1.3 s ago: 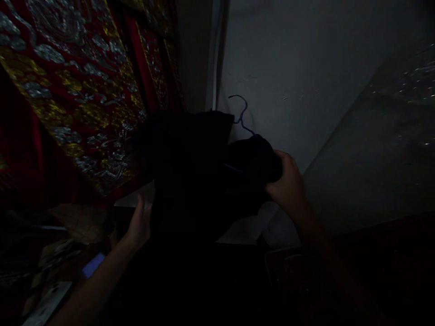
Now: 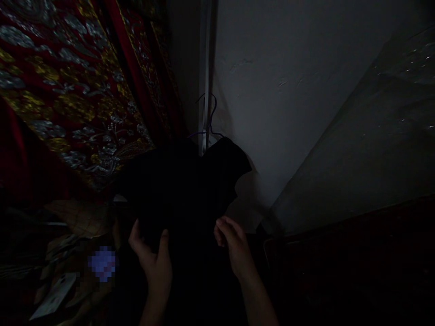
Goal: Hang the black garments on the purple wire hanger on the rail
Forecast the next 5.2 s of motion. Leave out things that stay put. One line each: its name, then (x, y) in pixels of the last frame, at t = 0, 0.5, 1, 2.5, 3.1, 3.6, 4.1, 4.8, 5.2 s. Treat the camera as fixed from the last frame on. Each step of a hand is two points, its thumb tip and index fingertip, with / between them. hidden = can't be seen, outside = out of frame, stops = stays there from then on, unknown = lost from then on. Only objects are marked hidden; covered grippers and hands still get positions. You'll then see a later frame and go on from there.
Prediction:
black short-sleeved garment: (187, 222) (197, 219) (194, 226) (193, 240) (200, 265) (196, 240) (188, 252) (193, 247) (212, 234)
purple wire hanger: (209, 136) (209, 136) (209, 136) (209, 136) (209, 136) (209, 136) (222, 138) (222, 137) (212, 135)
left hand: (170, 228)/(150, 218) (203, 231)/(206, 234) (199, 174)/(204, 162) (153, 207)/(162, 209) (201, 207)/(215, 207) (185, 215)/(182, 220) (155, 210)/(157, 210) (178, 156)/(187, 146) (163, 149)/(175, 146)
right hand: (215, 217)/(216, 233) (216, 190)/(214, 203) (223, 154)/(219, 166) (218, 216)/(218, 230) (209, 232)/(205, 230) (232, 160)/(230, 157) (238, 171)/(242, 179) (235, 197)/(237, 190) (292, 177)/(295, 158)

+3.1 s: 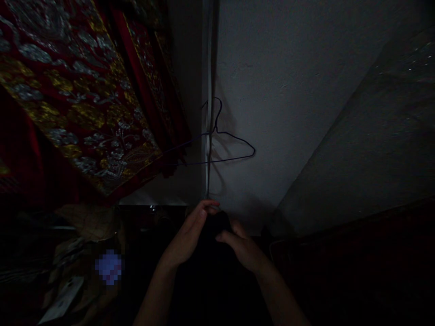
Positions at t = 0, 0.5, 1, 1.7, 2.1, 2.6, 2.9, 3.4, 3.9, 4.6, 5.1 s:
black short-sleeved garment: (207, 267) (202, 243) (194, 255) (200, 249) (219, 237) (210, 226) (211, 227) (224, 221) (190, 251) (199, 202) (193, 205)
purple wire hanger: (213, 139) (213, 139) (227, 141) (227, 141) (217, 139) (210, 138) (215, 139) (237, 107) (228, 111) (221, 114) (209, 127)
left hand: (207, 209)/(221, 210) (191, 217)/(188, 223) (161, 213)/(163, 213) (183, 160)/(192, 149) (169, 152)/(181, 149) (179, 147)/(180, 141) (162, 154)/(163, 156) (186, 145)/(190, 135) unknown
right hand: (215, 235)/(211, 232) (236, 163)/(234, 159) (242, 173)/(246, 182) (240, 199)/(242, 192) (297, 179)/(300, 159) unknown

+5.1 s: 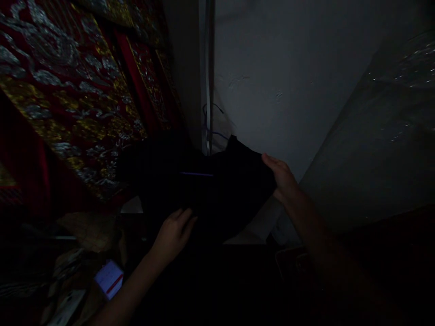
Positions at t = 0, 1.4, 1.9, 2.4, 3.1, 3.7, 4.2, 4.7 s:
black short-sleeved garment: (194, 213) (203, 218) (206, 225) (208, 225) (205, 231) (211, 226) (208, 249) (194, 270)
purple wire hanger: (207, 136) (207, 148) stops
left hand: (193, 219)/(195, 218) (222, 197)/(205, 198) (222, 171)/(213, 171) (214, 183)/(206, 177) (220, 175)/(220, 179) (219, 203)/(217, 210) (187, 154)/(186, 154) unknown
right hand: (258, 153)/(254, 159) (222, 247)/(227, 257) (234, 203)/(232, 186) (232, 151)/(232, 160) (223, 171)/(223, 177) (285, 141)/(282, 148) (265, 219)/(262, 218) (220, 229)/(214, 220)

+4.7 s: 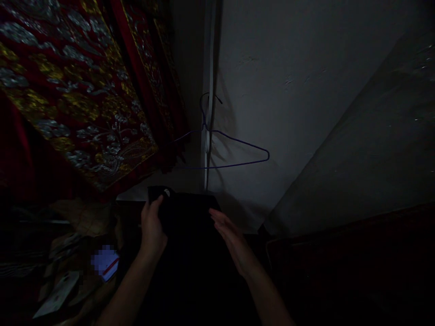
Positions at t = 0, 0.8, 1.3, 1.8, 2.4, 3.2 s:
black short-sleeved garment: (190, 258) (206, 268) (197, 274) (187, 252) (189, 249) (199, 231)
right hand: (218, 219)/(211, 211) (225, 198)/(222, 204) (220, 197)/(207, 203) (222, 166)/(217, 159) (227, 171)/(231, 182) (251, 164)/(248, 144)

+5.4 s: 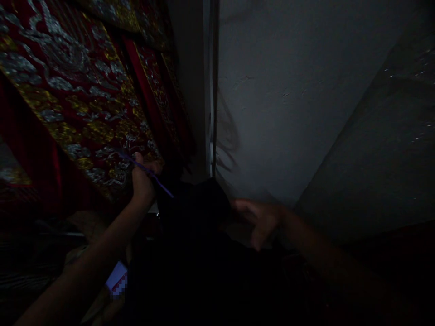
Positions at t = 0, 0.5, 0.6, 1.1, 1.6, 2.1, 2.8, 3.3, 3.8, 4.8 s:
black short-sleeved garment: (194, 249) (169, 261) (181, 259) (194, 214) (198, 228) (193, 234) (200, 231) (209, 241) (195, 241) (204, 235)
purple wire hanger: (148, 173) (160, 183) (167, 192) (213, 134) (216, 149) stops
left hand: (138, 150)/(153, 175) (179, 157)/(177, 187) (186, 167)/(192, 186) (157, 206)/(168, 203) (200, 247)/(190, 237) (181, 245)/(157, 237) (208, 244)/(210, 245) (213, 183)/(219, 182) (126, 169)/(134, 174) (175, 212)/(188, 215)
right hand: (251, 256)/(216, 223) (223, 199)/(236, 205) (239, 193)/(247, 203) (275, 154)/(272, 158) (229, 231)/(227, 240) (215, 243)/(217, 260) (230, 180)/(230, 192) (218, 180)/(216, 195) (209, 224)/(208, 241) (214, 240)/(214, 238)

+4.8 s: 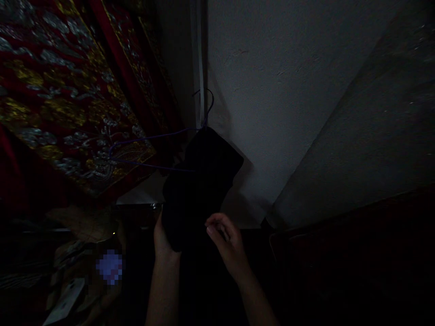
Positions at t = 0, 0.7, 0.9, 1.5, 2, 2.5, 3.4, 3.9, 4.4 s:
black short-sleeved garment: (197, 222) (206, 233) (210, 251) (206, 244) (188, 240) (200, 240) (209, 222) (203, 222) (205, 220)
purple wire hanger: (198, 132) (198, 132) (198, 132) (198, 132) (198, 132) (224, 133) (212, 133) (206, 133) (212, 131)
left hand: (166, 202)/(180, 204) (218, 190)/(220, 182) (233, 200)/(237, 204) (184, 222)/(183, 219) (156, 196)/(159, 196) (166, 173)/(172, 174) (170, 150)/(180, 145) (177, 148)/(177, 137) (158, 155)/(161, 155)
right hand: (207, 226)/(207, 224) (221, 230)/(209, 215) (215, 240)/(204, 231) (258, 177)/(249, 171) (230, 163)/(236, 172) (245, 171)/(248, 180) (283, 149)/(280, 152) unknown

